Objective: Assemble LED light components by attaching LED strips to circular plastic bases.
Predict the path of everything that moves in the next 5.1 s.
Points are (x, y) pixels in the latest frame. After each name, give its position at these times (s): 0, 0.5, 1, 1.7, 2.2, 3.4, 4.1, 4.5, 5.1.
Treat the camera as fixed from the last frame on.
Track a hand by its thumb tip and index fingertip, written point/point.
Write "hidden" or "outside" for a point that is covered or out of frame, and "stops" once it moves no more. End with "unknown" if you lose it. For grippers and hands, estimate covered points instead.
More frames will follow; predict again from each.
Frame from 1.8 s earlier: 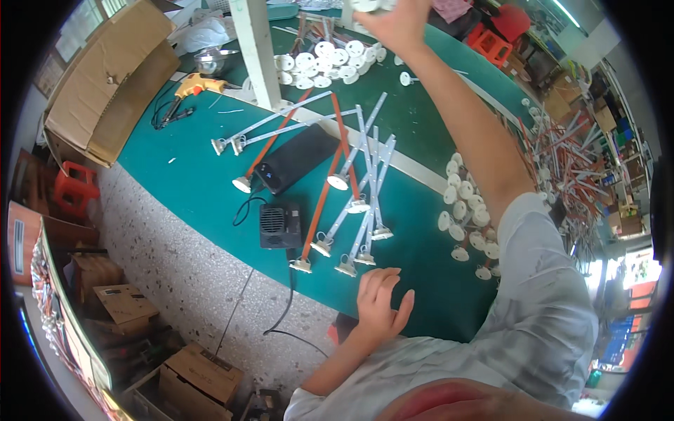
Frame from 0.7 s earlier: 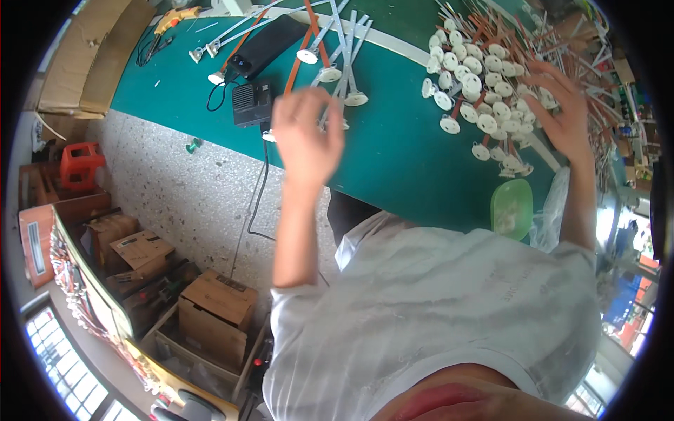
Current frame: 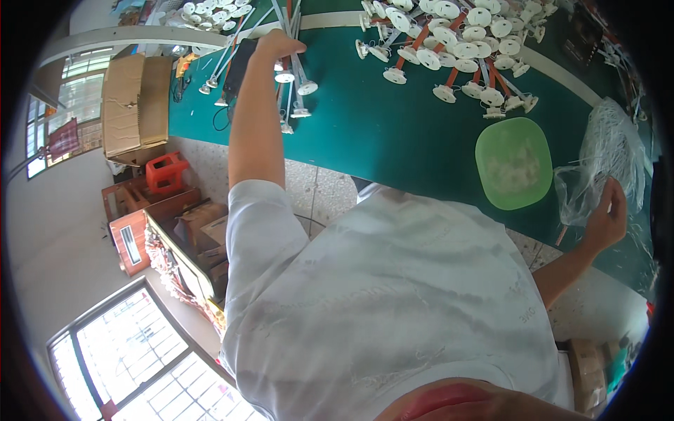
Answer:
bunch of LED strips with round white bases: (289, 51) (251, 58) (211, 78) (221, 107) (241, 144) (236, 139) (375, 48) (360, 51) (294, 54)
small bunch of LED strips with round white bases: (225, 58) (225, 58) (225, 58) (225, 58) (225, 58) (225, 58) (238, 51) (241, 50) (183, 98)
left hand: (303, 49)/(290, 55) (260, 24)/(248, 24) (223, 58)/(223, 58) (240, 86)/(258, 78) (232, 133)/(252, 110) (260, 115)/(281, 118) (235, 62)/(223, 53) (239, 64)/(235, 60) (223, 86)/(213, 87)
right hand: (612, 182)/(614, 178) (602, 166)/(605, 160) (603, 147)/(604, 142) (510, 114)/(509, 97) (352, 150)/(328, 125) (302, 148)/(270, 78) (344, 31)/(360, 63) (318, 50)/(349, 68) (271, 97)/(295, 49)

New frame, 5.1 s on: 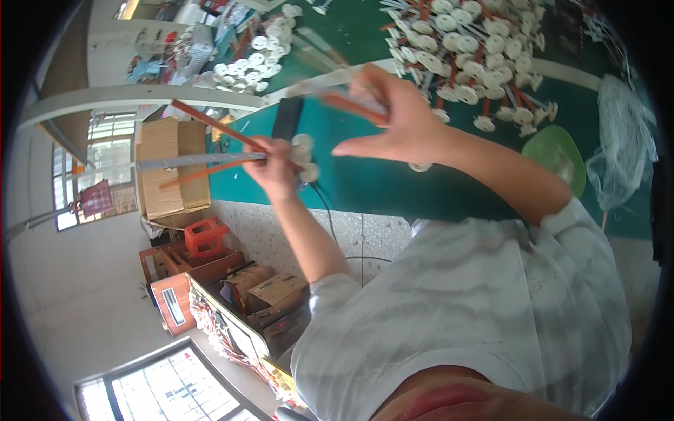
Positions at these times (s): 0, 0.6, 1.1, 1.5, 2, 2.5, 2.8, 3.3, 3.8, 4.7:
bunch of LED strips with round white bases: (363, 105) (310, 136) (416, 179) (301, 173) (407, 126) (488, 92) (554, 100) (481, 94) (495, 96) (530, 117)
small bunch of LED strips with round white bases: (240, 156) (299, 138) hidden hidden hidden hidden hidden hidden hidden hidden
white twist tie: hidden hidden hidden hidden hidden hidden hidden hidden (600, 139) (558, 140)
left hand: (281, 143)/(271, 145) (394, 143)/(355, 105) (272, 197)/(248, 169) (249, 154)/(258, 139) (428, 198)/(298, 89) (518, 201)/(516, 158) (550, 154)/(559, 173) (483, 105)/(491, 122) (500, 123)/(507, 137) (532, 143)/(538, 149)
right hand: (346, 148)/(362, 100) (322, 154)/(300, 114) (332, 123)/(327, 122) (372, 176)/(367, 140) (377, 123)/(396, 156) (490, 110)/(477, 107) (561, 101)/(537, 125) (633, 149)/(635, 143) (619, 147)/(618, 141) (561, 154)/(563, 138)

